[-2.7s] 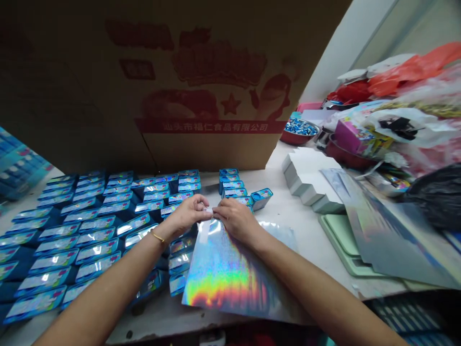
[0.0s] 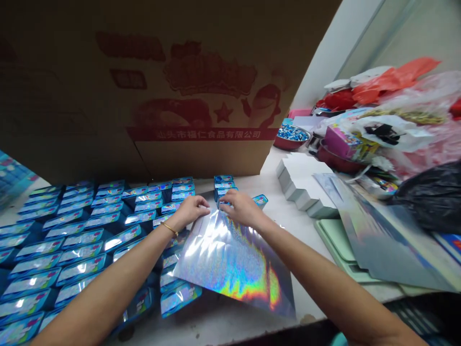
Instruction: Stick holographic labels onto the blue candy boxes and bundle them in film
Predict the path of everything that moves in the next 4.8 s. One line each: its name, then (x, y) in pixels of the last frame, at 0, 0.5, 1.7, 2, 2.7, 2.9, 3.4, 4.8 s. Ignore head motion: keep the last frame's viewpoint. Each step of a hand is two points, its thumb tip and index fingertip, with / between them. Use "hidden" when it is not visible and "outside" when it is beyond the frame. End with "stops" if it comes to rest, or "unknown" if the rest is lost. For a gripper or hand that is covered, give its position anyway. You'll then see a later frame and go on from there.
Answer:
holographic label sheet: (234, 259) (233, 263) (231, 245) (231, 245) (231, 245) (240, 252) (274, 308) (301, 331)
holographic label strip: hidden (216, 218) (219, 177) (218, 177) (225, 177) stops
blue candy box: (260, 201) (260, 201) (260, 201) (260, 201) (260, 201) (260, 202) (299, 239) (302, 240)
left hand: (211, 212)/(210, 210) (211, 211)/(209, 210) (213, 178)/(210, 172) (214, 180)/(211, 172) (223, 176)/(221, 180) (233, 218)/(231, 208) (258, 249)/(252, 250) (266, 255)/(271, 249)
right hand: (223, 202)/(220, 201) (223, 207)/(221, 211) (228, 173)/(226, 173) (229, 175)/(227, 175) (249, 176)/(239, 171) (263, 204)/(253, 190) (314, 236)/(300, 220) (323, 249)/(315, 250)

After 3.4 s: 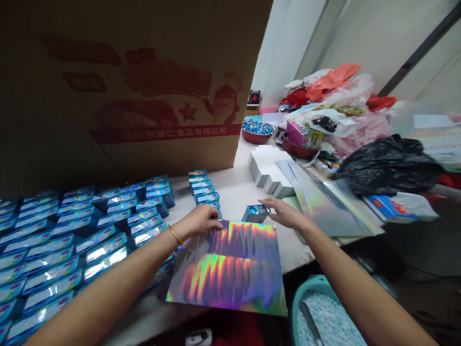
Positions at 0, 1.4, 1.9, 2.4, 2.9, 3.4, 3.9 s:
holographic label sheet: (230, 265) (254, 280) (271, 296) hidden hidden hidden hidden
holographic label strip: hidden hidden (288, 221) (280, 212) (275, 212) (279, 212) (291, 212)
blue candy box: (255, 213) (260, 215) (260, 215) (260, 215) (260, 215) (272, 218) (288, 218)
left hand: (222, 226)/(217, 227) (229, 229)/(235, 225) (264, 228)/(254, 221) (251, 209)/(251, 218) (248, 209)/(247, 214) (248, 214)/(247, 214) (254, 218)/(249, 204)
right hand: (270, 211)/(260, 200) (269, 216)/(266, 219) (265, 214)/(263, 213) (265, 207)/(262, 209) (265, 205)/(263, 207) (274, 208)/(267, 205) (280, 211)/(270, 202)

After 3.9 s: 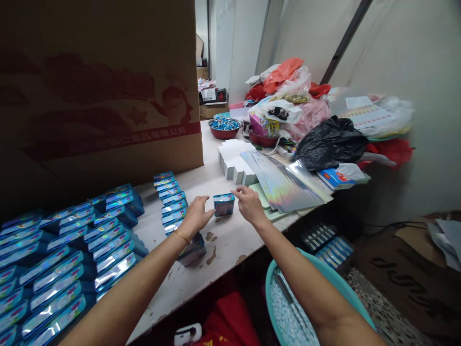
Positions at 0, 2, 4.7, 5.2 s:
row of blue candy boxes: (174, 211) (174, 211) (179, 214) (155, 218)
left hand: (213, 209)/(209, 197) (231, 263)/(243, 250) (196, 253)/(197, 227) (163, 256)/(177, 235)
right hand: (237, 198)/(228, 192) (235, 292)/(233, 283) (175, 175)/(166, 179) (171, 182)/(172, 182)

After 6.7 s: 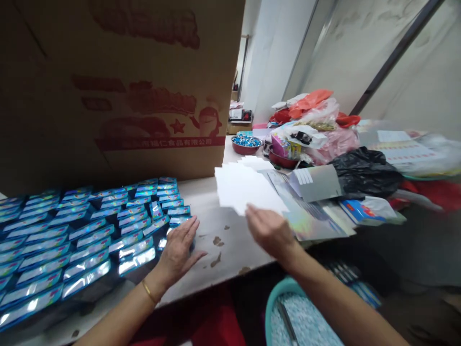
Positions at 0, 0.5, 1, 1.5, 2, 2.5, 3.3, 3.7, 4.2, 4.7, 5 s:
white and teal folding cardboard tray: (247, 189) (240, 261) (231, 247) (227, 245) (228, 244) (225, 232) (224, 233) (230, 231) (234, 233) (224, 230) (222, 228)
left hand: (201, 252)/(200, 226) (215, 284)/(222, 281) (223, 274)/(222, 279) (231, 268)/(227, 272) (238, 267)/(231, 269) (236, 256)/(233, 264) (214, 262)/(211, 246) (216, 261)/(216, 245) (221, 257)/(223, 255) (222, 264)/(227, 249) (222, 258)/(225, 249)
right hand: (252, 215)/(246, 209) (265, 316)/(256, 286) (250, 271)/(250, 276) (242, 267)/(242, 273) (247, 304)/(234, 272) (245, 264)/(235, 249) (235, 258)/(232, 255) (232, 259)/(228, 255) (233, 257)/(225, 252) (241, 252)/(229, 241) (244, 256)/(230, 242)

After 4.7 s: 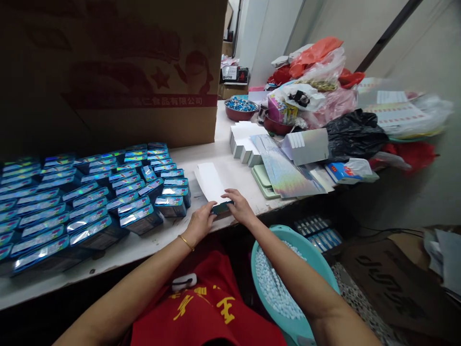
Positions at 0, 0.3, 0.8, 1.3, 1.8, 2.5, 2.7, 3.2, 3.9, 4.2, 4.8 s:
white and teal folding cardboard tray: (215, 187) (214, 186) (215, 185) (217, 185) (219, 184) (216, 184) (218, 186) (216, 186) (214, 210) (212, 240) (212, 250)
left hand: (214, 215)/(218, 203) (214, 210)/(217, 204) (213, 209)/(213, 202) (213, 209)/(212, 198) (214, 207)/(216, 206) (216, 209)/(215, 205) (216, 210)/(215, 208) (212, 213)/(213, 209) (202, 209)/(196, 196) (193, 211)/(196, 200) (209, 209)/(208, 215)
right hand: (231, 205)/(221, 197) (234, 207)/(221, 197) (226, 209)/(218, 206) (226, 208)/(215, 201) (226, 207)/(215, 192) (232, 215)/(230, 197) (234, 212)/(234, 195) (217, 208)/(216, 207) (209, 249)/(208, 247) (203, 299)/(202, 296) (222, 211)/(217, 210)

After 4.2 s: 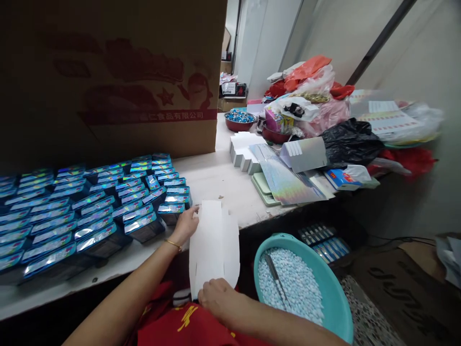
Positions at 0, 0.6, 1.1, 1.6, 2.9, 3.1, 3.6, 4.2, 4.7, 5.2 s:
white and teal folding cardboard tray: (214, 248) (214, 258) (214, 260) (217, 264) (223, 211) (224, 208) (223, 210) (236, 221) (229, 212) (228, 212)
left hand: (196, 219)/(199, 208) (211, 216)/(210, 223) (212, 220)/(212, 214) (215, 211)/(211, 224) (222, 234)/(220, 229) (219, 222)/(217, 225) (217, 225)/(217, 226) (217, 215)/(224, 215) (223, 221)/(224, 218) (224, 225)/(218, 226)
right hand: (204, 310)/(203, 306) (224, 219)/(219, 218) (225, 223)/(228, 206) (223, 215)/(222, 224) (248, 208)/(249, 206) (248, 209)/(250, 204) (232, 226)/(234, 223) (241, 201)/(237, 204) (233, 226)/(236, 222) (231, 225)/(235, 224)

